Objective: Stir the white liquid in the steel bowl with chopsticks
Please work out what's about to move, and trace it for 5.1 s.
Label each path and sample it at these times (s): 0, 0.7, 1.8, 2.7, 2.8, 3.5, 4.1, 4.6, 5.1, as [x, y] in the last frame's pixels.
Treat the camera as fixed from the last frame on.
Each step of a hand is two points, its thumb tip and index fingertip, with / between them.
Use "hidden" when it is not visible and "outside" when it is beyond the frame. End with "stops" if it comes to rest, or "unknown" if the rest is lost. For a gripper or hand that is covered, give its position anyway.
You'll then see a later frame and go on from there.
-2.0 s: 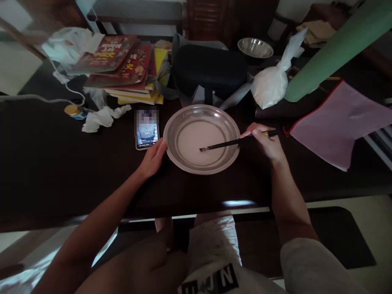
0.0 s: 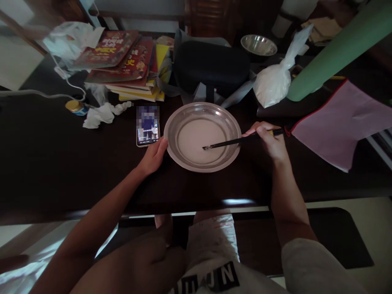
pair of black chopsticks: [243, 140] [240, 139] [235, 140] [240, 140] [233, 140] [234, 140] [237, 140] [240, 135] [235, 140]
right hand: [256, 127]/[246, 132] [253, 128]/[243, 134] [248, 132]/[240, 137] [254, 128]/[244, 133] [247, 132]/[239, 136] [250, 130]/[242, 134] stops

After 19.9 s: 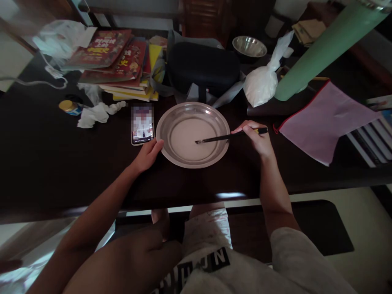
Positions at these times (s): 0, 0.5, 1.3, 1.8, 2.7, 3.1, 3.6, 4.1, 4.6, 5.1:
pair of black chopsticks: [232, 136] [223, 137] [230, 135] [223, 138] [227, 139] [223, 137] [231, 138] [224, 136] [230, 139] [223, 136]

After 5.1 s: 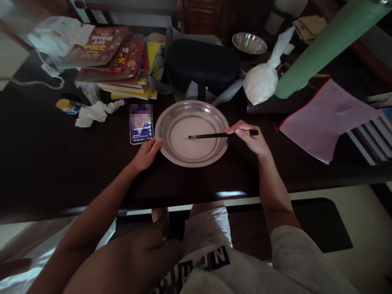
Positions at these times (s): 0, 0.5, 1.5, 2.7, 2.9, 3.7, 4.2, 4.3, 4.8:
pair of black chopsticks: [223, 135] [230, 137] [230, 137] [232, 134] [224, 138] [230, 133] [225, 138] [224, 134] [232, 137]
right hand: [236, 131]/[228, 133] [239, 126]/[232, 132] [240, 127]/[232, 132] [240, 127]/[232, 131] [236, 131]/[229, 134] [240, 126]/[233, 130] [236, 130]/[229, 134] [236, 130]/[229, 133] [242, 125]/[233, 131]

